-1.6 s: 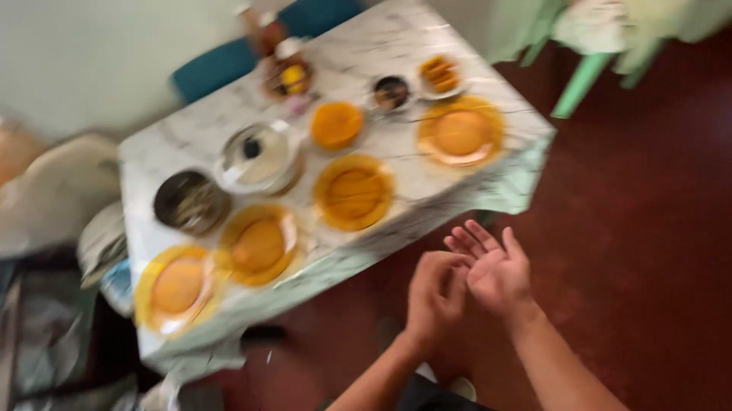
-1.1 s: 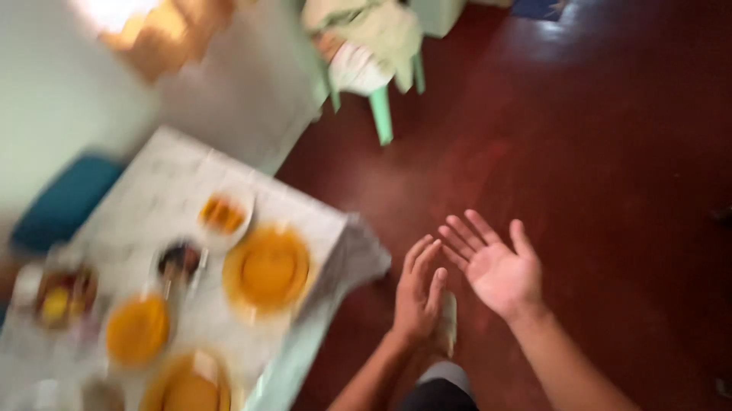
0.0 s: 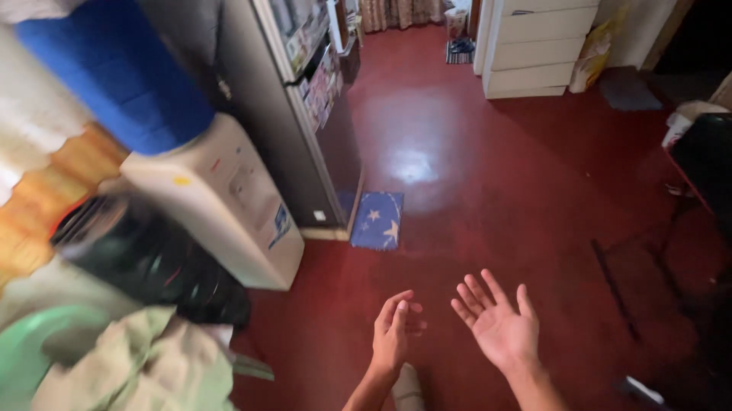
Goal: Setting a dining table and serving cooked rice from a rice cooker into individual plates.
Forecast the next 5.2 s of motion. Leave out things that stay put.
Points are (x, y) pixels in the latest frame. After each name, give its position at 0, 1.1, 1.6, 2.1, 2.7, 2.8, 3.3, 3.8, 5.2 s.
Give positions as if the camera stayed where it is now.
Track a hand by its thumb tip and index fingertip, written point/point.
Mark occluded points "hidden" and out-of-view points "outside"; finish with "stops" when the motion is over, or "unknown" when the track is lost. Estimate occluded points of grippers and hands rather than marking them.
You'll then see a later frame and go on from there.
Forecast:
left hand: (402, 303)/(412, 294) (425, 79)/(428, 85) (418, 16)/(421, 20) outside outside outside outside outside outside
right hand: (523, 284)/(483, 272) (479, 49)/(461, 54) (459, 7)/(446, 11) outside outside outside outside outside outside

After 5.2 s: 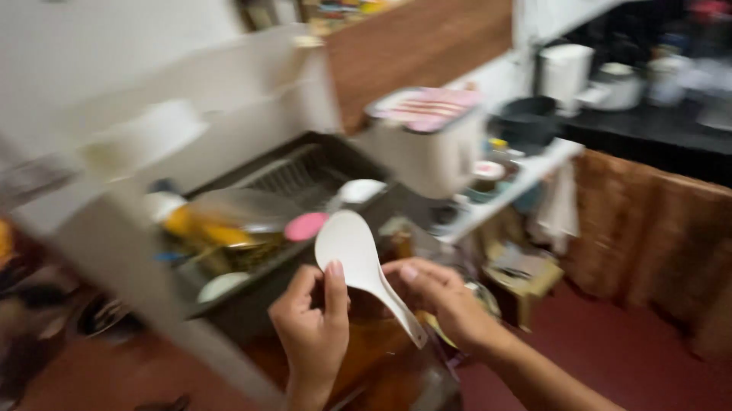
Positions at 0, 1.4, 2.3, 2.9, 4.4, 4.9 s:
white plastic rice paddle: (361, 267) (498, 180) (494, 167) (486, 173) (474, 169) (472, 171)
metal spoon: hidden hidden (496, 115) (526, 147) (483, 167) (481, 168)
left hand: (337, 264)/(330, 289) (505, 182)/(510, 185) (500, 169)/(504, 171) (495, 178)/(497, 178) (492, 168)/(494, 171) (489, 172)/(494, 175)
right hand: (407, 271)/(381, 275) (530, 162)/(526, 163) (500, 107)/(506, 111) (525, 116)/(526, 128) (462, 129)/(466, 131) (505, 66)/(507, 67)

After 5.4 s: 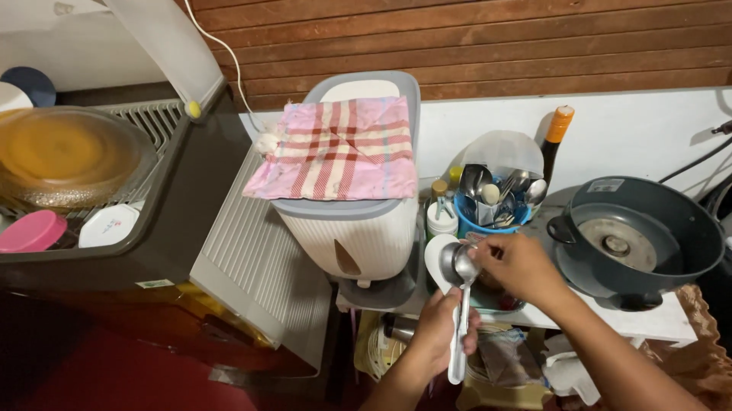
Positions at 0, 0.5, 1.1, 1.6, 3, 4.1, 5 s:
white plastic rice paddle: (438, 274) (428, 272) (425, 264) (431, 262) (424, 276) (419, 285) outside
metal spoon: (464, 290) (445, 282) (443, 276) (455, 277) hidden hidden hidden
metal spoon: hidden hidden (510, 186) (492, 290) hidden hidden hidden
metal spoon: hidden hidden hidden hidden hidden (503, 227) outside
left hand: (454, 291)/(466, 298) (453, 294)/(455, 299) (448, 283)/(455, 294) (454, 280)/(462, 293) (453, 301)/(450, 305) (443, 311)/(452, 322) outside
right hand: (473, 254)/(482, 262) (486, 188)/(475, 175) (520, 162)/(524, 156) (518, 235)/(507, 237) (475, 202)/(470, 201) (531, 201)/(530, 201) (389, 410)/(383, 409)

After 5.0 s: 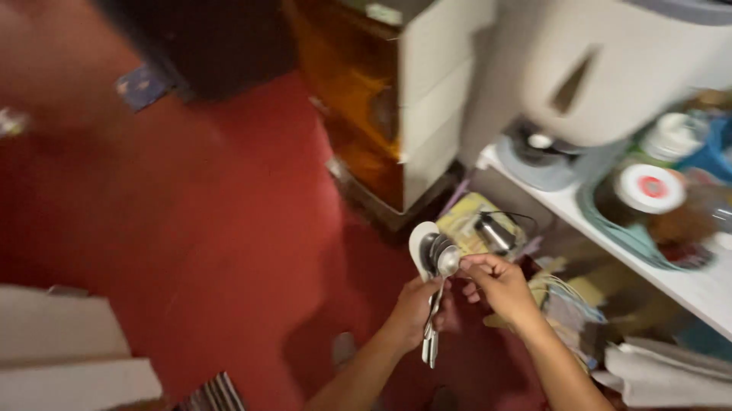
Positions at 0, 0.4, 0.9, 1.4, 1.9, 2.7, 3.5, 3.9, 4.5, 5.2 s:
white plastic rice paddle: (421, 258) (287, 249) (174, 219) (80, 147) (37, 101) outside outside outside outside outside
metal spoon: (443, 279) (306, 263) (191, 223) (100, 145) (44, 93) outside outside outside outside outside
left hand: (438, 279)/(445, 288) (305, 270)/(316, 268) (193, 228)/(204, 227) (100, 148)/(109, 145) (56, 103)/(63, 100) outside outside outside outside outside
right hand: (468, 267)/(462, 263) (329, 261)/(323, 267) (204, 227)/(205, 234) (119, 151)/(124, 157) (51, 94)/(60, 102) outside outside outside outside outside

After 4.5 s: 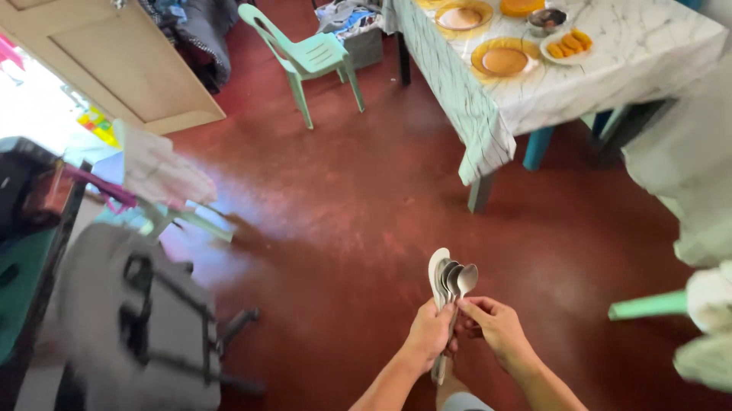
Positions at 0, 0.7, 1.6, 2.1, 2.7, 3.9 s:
white plastic rice paddle: (437, 276) (421, 99) (452, 48) (458, 46) (459, 37) (423, 12)
metal spoon: hidden hidden (453, 49) (456, 46) (457, 39) (449, 33)
metal spoon: (461, 297) (442, 111) (489, 83) (490, 85) (488, 54) (488, 54)
left hand: (450, 305)/(462, 309) (425, 114)/(430, 118) (448, 60)/(449, 64) (451, 56)/(452, 62) (451, 49)/(454, 53) (415, 19)/(417, 23)
right hand: (466, 305)/(460, 309) (445, 116)/(445, 118) (489, 87)/(487, 94) (490, 91)/(489, 97) (479, 59)/(479, 67) (452, 36)/(450, 44)

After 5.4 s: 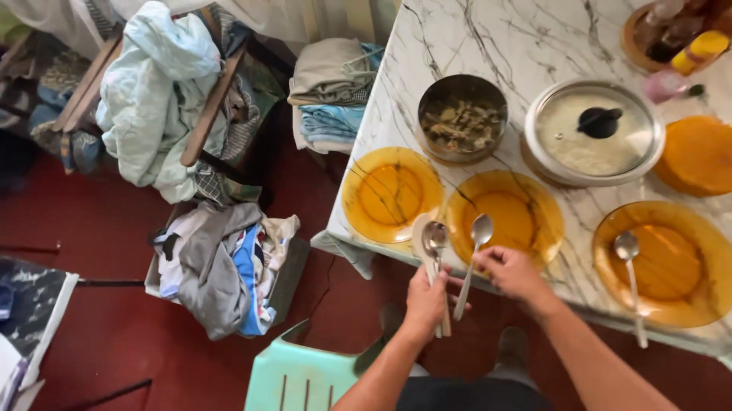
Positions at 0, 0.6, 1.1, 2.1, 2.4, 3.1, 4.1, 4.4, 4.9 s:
white plastic rice paddle: (423, 244) (404, 237) (410, 231) (312, 198) (315, 196) (359, 173) (401, 128) (426, 121) (428, 106)
metal spoon: hidden hidden (426, 242) (328, 211) (331, 209) (378, 188) (418, 108) stops
metal spoon: (436, 251) (411, 244) (390, 228) (356, 202) (353, 201) hidden (358, 155) stops
metal spoon: (472, 260) (469, 240) (461, 234) stops
left hand: (444, 273)/(449, 269) (418, 268)/(425, 267) (427, 257)/(434, 254) (321, 218)/(332, 223) (324, 215)/(334, 221) (363, 196)/(371, 208) (396, 146)/(390, 156) (402, 142)/(397, 143) (416, 136)/(408, 141)
right hand: (476, 257)/(477, 263) (473, 238)/(476, 245) (442, 249)/(442, 252) (373, 205)/(374, 213) (369, 205)/(372, 213) (374, 200)/(370, 205) (436, 147)/(427, 150) (436, 168)/(429, 168) (443, 180)/(435, 179)

